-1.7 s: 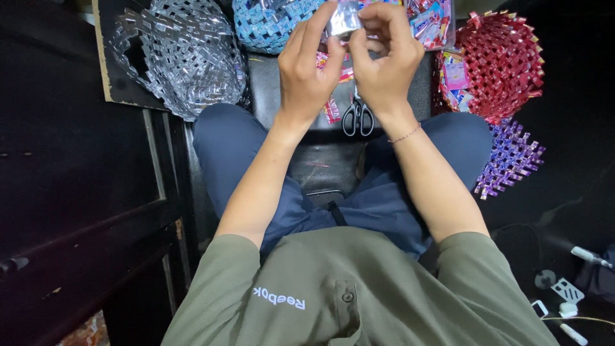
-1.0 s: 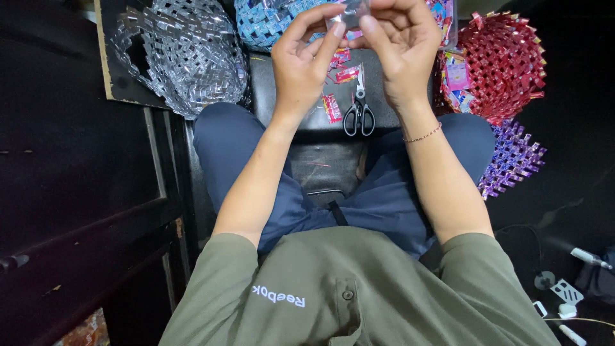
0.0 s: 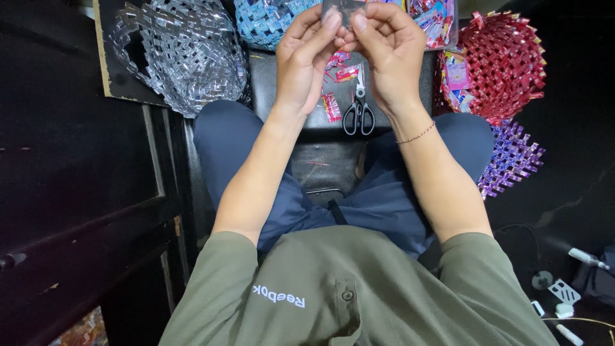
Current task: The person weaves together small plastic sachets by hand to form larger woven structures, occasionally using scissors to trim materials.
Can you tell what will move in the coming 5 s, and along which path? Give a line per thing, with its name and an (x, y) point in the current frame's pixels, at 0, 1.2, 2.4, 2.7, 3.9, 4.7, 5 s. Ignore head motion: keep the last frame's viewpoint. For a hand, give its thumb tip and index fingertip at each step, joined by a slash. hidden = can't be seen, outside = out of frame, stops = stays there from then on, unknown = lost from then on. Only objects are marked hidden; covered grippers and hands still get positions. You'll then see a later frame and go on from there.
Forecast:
silver foil sachet: (344, 11) (346, 15) (339, 16) (328, 21) (321, 32) (322, 29) (324, 24)
left hand: (334, 23)/(334, 10) (341, 30)/(334, 19) (334, 33)/(324, 16) (318, 33)/(313, 21) (314, 42)/(315, 34) (311, 37)/(313, 26) (311, 37)/(316, 35)
right hand: (355, 22)/(360, 12) (348, 23)/(350, 21) (348, 22)/(352, 16) (365, 17)/(358, 13) (323, 51)/(325, 32) (326, 48)/(326, 31) (321, 47)/(323, 34)

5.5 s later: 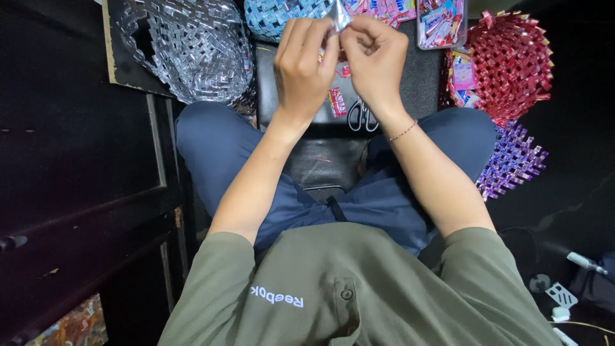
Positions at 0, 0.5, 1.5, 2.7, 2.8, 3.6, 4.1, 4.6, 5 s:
silver foil sachet: (338, 16) (345, 16) (351, 8) (356, 7) (349, 8) (351, 5) (351, 4) (341, 8) (351, 5)
left hand: (331, 28)/(330, 29) (343, 30)/(340, 7) (335, 23)/(338, 9) (343, 29)/(345, 14) (337, 26)/(337, 9) (342, 29)/(341, 15) (340, 29)/(341, 12) (333, 23)/(328, 5) (343, 29)/(339, 13)
right hand: (342, 30)/(338, 25) (350, 22)/(354, 28) (343, 25)/(352, 25) (357, 19)/(356, 7) (351, 26)/(352, 4) (354, 16)/(344, 17) (348, 21)/(349, 19) (353, 22)/outside (350, 19)/(348, 11)

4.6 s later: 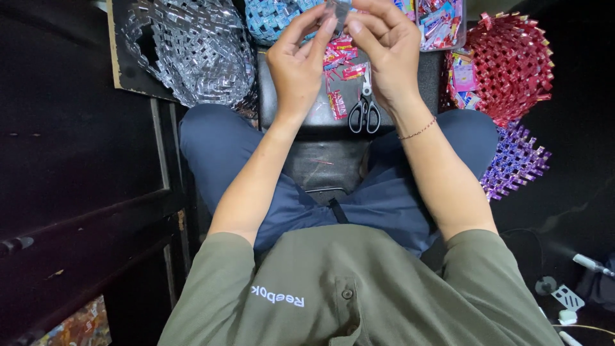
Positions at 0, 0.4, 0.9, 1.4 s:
left hand: (332, 27)/(326, 9) (341, 33)/(337, 17) (338, 32)/(337, 10) (337, 38)/(336, 9)
right hand: (351, 25)/(355, 4) (348, 22)/(346, 15) (356, 24)/(349, 5) (354, 20)/(359, 14)

